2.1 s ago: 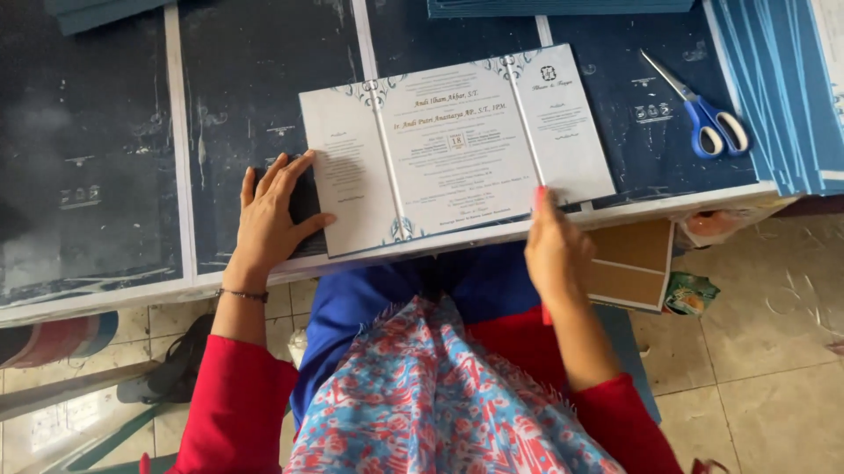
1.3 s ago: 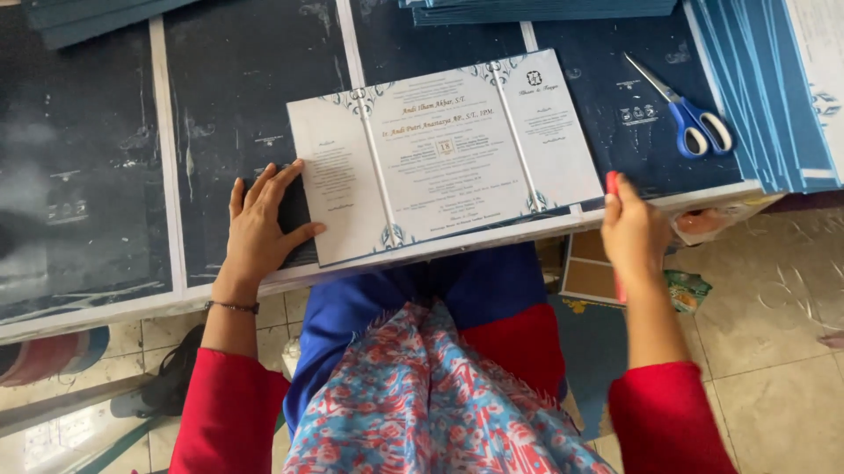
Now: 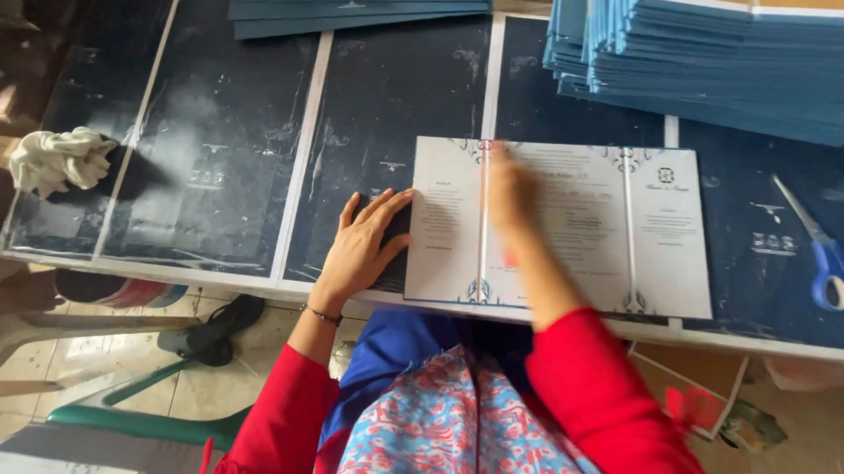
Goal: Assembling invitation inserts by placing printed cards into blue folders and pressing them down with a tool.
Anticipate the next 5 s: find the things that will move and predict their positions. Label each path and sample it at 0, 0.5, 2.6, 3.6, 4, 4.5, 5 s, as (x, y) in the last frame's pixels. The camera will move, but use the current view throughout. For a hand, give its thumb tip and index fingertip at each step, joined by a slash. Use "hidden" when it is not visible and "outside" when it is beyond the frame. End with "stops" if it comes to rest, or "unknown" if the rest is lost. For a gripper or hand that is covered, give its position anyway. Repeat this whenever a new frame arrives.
red pen-like creasing tool: (492, 184) (651, 301) (842, 349) (742, 314) (754, 365) (762, 361) (711, 217)
blue folder with brown cardboard panels: hidden (829, 2) outside outside (566, 255) (562, 238) (562, 235)
left hand: (412, 238)/(408, 194) (432, 275)/(416, 201) (748, 45)/(733, 12) (737, 96)/(762, 85) (493, 330)/(492, 324) (512, 298)/(502, 272) (521, 304)/(500, 213)
right hand: (497, 167)/(497, 157) (649, 286)/(655, 258) (804, 315)/(810, 335) (699, 267)/(718, 269) (780, 314)/(760, 309) (781, 326)/(762, 321) (656, 172)/(668, 181)

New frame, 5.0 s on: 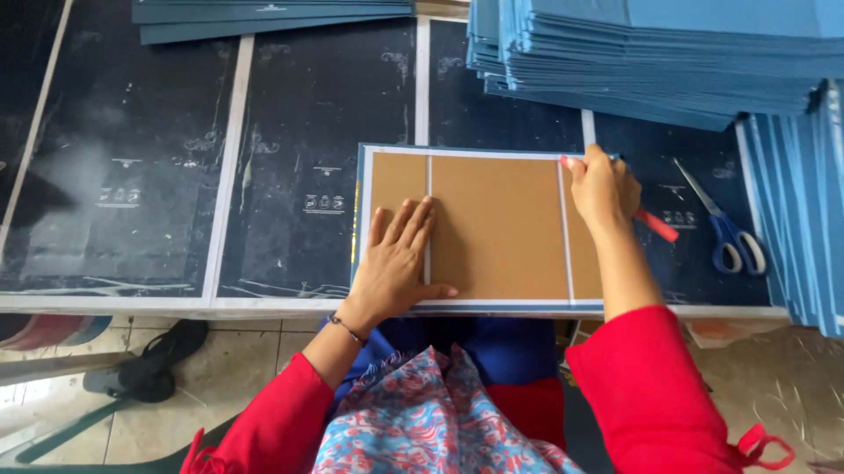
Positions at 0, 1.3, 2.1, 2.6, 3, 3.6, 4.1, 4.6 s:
red pen-like creasing tool: (622, 201) (652, 357) (512, 333) (508, 272) (490, 174) (495, 215) (573, 320) (522, 289)
white printed invitation sheet: hidden hidden hidden (145, 146) (145, 146) (145, 146) (143, 151) (320, 230)
left hand: (461, 299)/(434, 213) (458, 301)/(434, 217) (435, 320)/(430, 245) (426, 319)/(423, 251) (420, 319)/(418, 245) (423, 311)/(413, 227) (215, 121)/(232, 108) (314, 180)/(295, 195)
right hand: (573, 164)/(584, 172) (579, 313)/(587, 318) (437, 309)/(453, 309) (446, 246)/(464, 254) (438, 146)/(447, 149) (434, 183)/(457, 193) (551, 288)/(545, 279) (487, 271)/(499, 265)

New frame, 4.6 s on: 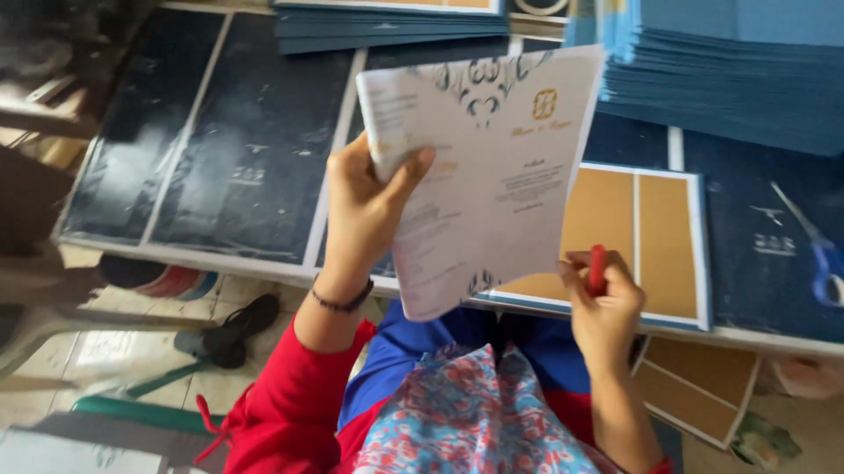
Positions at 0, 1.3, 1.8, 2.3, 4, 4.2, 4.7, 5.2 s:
red pen-like creasing tool: (596, 283) hidden hidden (748, 360) (748, 349) (750, 339) stops
white printed invitation sheet: (455, 178) (564, 207) (557, 223) (581, 233) (580, 229) (575, 228) (569, 230) (580, 230)
left hand: (440, 148)/(422, 160) (421, 244)/(414, 243) (431, 262)/(421, 264) (426, 258)/(424, 259) (428, 265)/(412, 254) (488, 277)/(482, 263) (621, 259)/(622, 196) (594, 256)/(594, 198)

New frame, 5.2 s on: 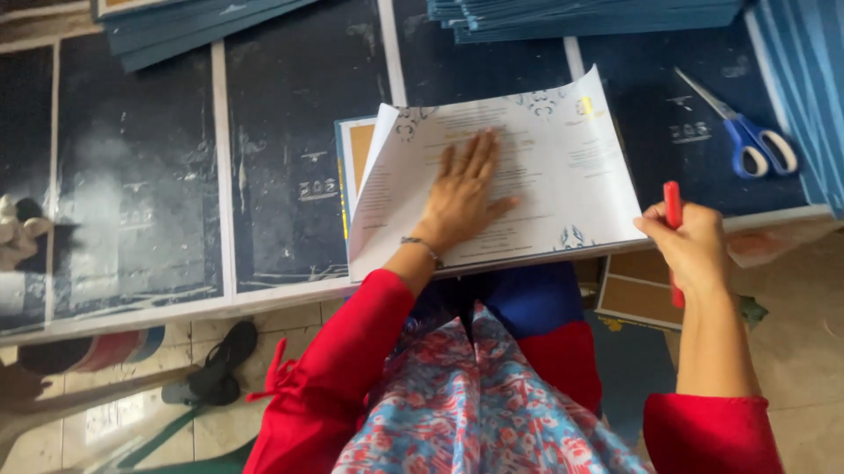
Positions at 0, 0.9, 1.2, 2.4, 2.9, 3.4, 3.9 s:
red pen-like creasing tool: (675, 244) (580, 249) (554, 161) (589, 304) (590, 301) (570, 229) (587, 304)
left hand: (518, 202)/(502, 142) (532, 172)/(523, 122) (532, 171)/(522, 121) (568, 199)/(554, 139) (494, 216)/(465, 153) stops
right hand: (638, 221)/(645, 224) (560, 207)/(559, 189) (541, 116)/(539, 106) (572, 264)/(574, 242) (573, 252)/(573, 232) (558, 182)/(553, 165) (572, 261)/(575, 240)

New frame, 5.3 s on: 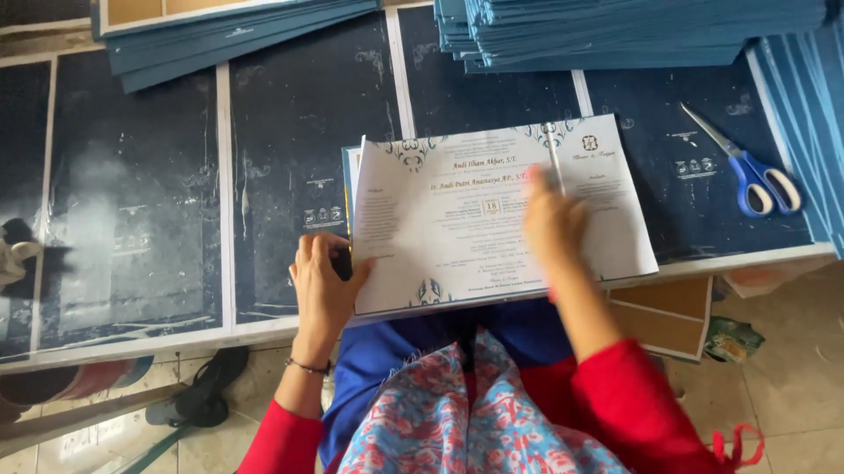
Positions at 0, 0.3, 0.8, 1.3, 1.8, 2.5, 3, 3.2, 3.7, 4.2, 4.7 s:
red pen-like creasing tool: (543, 234) (629, 309) (524, 329) (439, 207) (446, 281) (450, 340) (435, 233) (439, 186) (484, 239) (577, 270) (720, 307)
left hand: (375, 263)/(342, 244) (367, 249)/(359, 251) (360, 249)/(350, 256) (365, 254)/(353, 260) (366, 256)/(355, 261) (365, 252)/(355, 259) (361, 252)/(344, 247) (356, 258)/(337, 238) (380, 260)/(355, 229) (399, 212)/(354, 135) (380, 217)/(338, 158)
right hand: (545, 198)/(539, 175) (622, 270)/(627, 246) (522, 285)/(519, 265) (423, 165)/(422, 162) (427, 234)/(427, 222) (435, 294)/(437, 274) (423, 196)/(421, 179) (434, 152)/(426, 134) (476, 207)/(468, 184) (579, 235)/(576, 211) (718, 266)/(720, 240)

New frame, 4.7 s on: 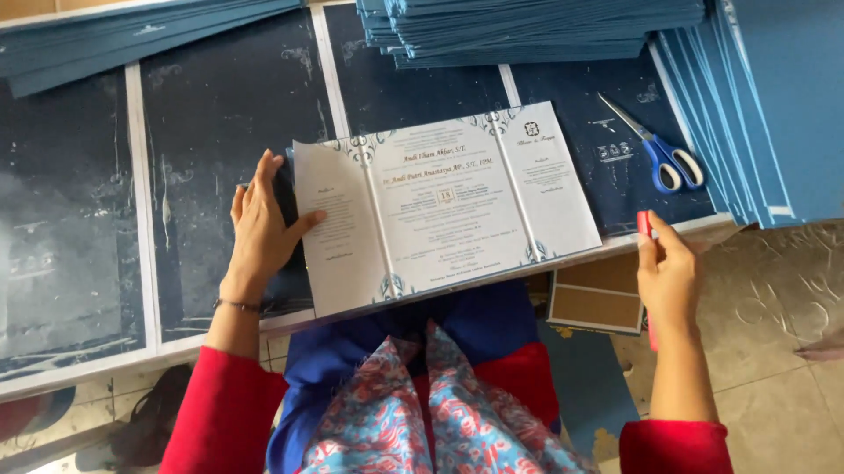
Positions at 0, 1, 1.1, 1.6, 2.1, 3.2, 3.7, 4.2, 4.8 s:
red pen-like creasing tool: (649, 279) (627, 255) (615, 217) (600, 239) (565, 144) (526, 172) (512, 262) (466, 196) (423, 172)
left hand: (322, 216)/(271, 157) (306, 220)/(270, 177) (307, 220)/(271, 177) (307, 224)/(270, 181) (305, 218)/(271, 178) (310, 225)/(267, 179) stops
right hand: (644, 242)/(644, 218) (589, 239)/(575, 224) (572, 201)/(565, 193) (561, 230)/(549, 220) (530, 136)/(516, 130) (483, 171)/(472, 166) (478, 263)/(453, 257) (424, 198)/(430, 189) (387, 176)/(371, 178)

